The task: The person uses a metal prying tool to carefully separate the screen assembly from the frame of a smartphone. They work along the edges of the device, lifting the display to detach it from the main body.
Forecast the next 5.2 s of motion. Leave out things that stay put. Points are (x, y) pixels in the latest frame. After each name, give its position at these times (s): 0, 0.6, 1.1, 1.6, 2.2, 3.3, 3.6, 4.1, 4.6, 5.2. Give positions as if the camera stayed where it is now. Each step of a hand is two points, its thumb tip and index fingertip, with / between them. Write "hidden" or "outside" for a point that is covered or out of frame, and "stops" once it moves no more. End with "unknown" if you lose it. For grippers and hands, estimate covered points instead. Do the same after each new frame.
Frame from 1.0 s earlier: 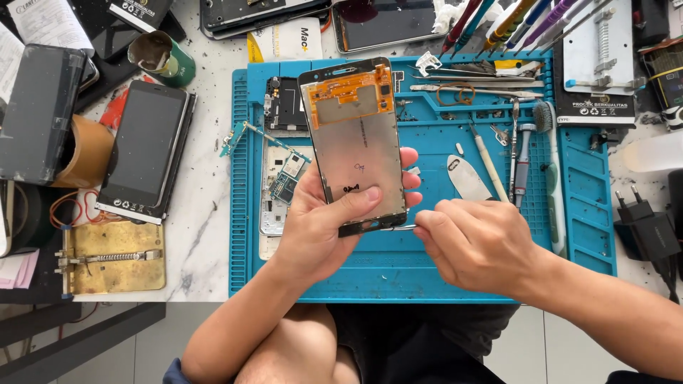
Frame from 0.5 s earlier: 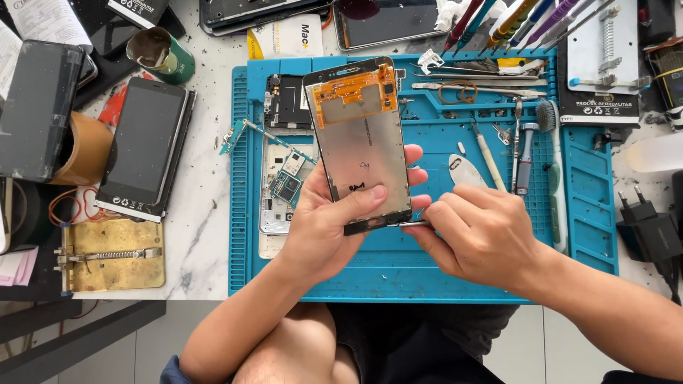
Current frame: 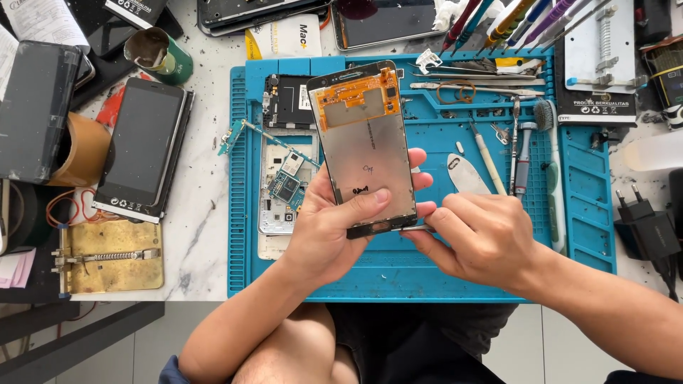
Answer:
phone display panel with orange flex cable: (363, 147) (368, 152) (355, 150) (355, 147) (346, 134) (374, 150) (369, 147) (369, 145) (364, 140) (366, 130)
thin metal prying tool: (420, 227) (425, 235) (421, 229) (417, 226) (426, 194) (426, 212) (425, 210) (425, 211) (424, 208) (428, 205)
left hand: (388, 194)/(399, 148) (392, 202)/(404, 150) (388, 197)/(390, 148) (387, 197)/(389, 148) (379, 167)/(368, 131) (396, 188)/(388, 153) (394, 186)/(386, 153) (396, 187)/(384, 151) (396, 185)/(382, 145) (399, 176)/(380, 135)
right hand: (408, 230)/(445, 228) (412, 241)/(453, 233) (409, 233)/(452, 233) (407, 235)/(445, 236) (428, 202)/(435, 187) (406, 215)/(452, 217) (408, 214)/(455, 218) (406, 216)/(455, 220) (402, 214)/(456, 221) (409, 208)/(462, 219)

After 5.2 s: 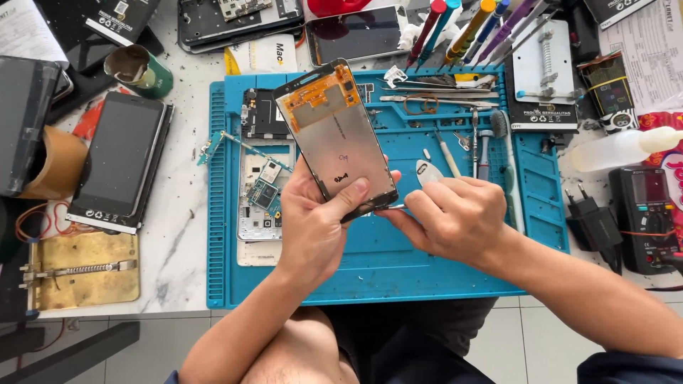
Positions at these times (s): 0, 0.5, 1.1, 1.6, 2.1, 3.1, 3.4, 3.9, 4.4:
phone display panel with orange flex cable: (337, 139) (329, 131) (334, 129) (330, 146) (342, 155) (354, 173) (347, 170) (342, 167) (327, 161)
thin metal prying tool: (398, 207) (402, 202) (401, 200) (381, 206) (383, 217) (395, 233) (397, 233) (395, 231) (394, 224)
left hand: (369, 180)/(351, 143) (369, 174)/(345, 140) (366, 174)/(354, 134) (353, 179)/(348, 139) (360, 176)/(356, 149) (372, 168)/(375, 155) (366, 165)/(368, 152) (359, 161)/(364, 149) (346, 155)/(352, 151)
right hand: (380, 211)/(430, 220) (385, 208)/(431, 216) (402, 198)/(410, 198) (388, 203)/(387, 193) (390, 215)/(397, 211) (377, 243)/(420, 235) (380, 242)/(423, 233) (380, 239)/(420, 234) (382, 230)/(417, 228)

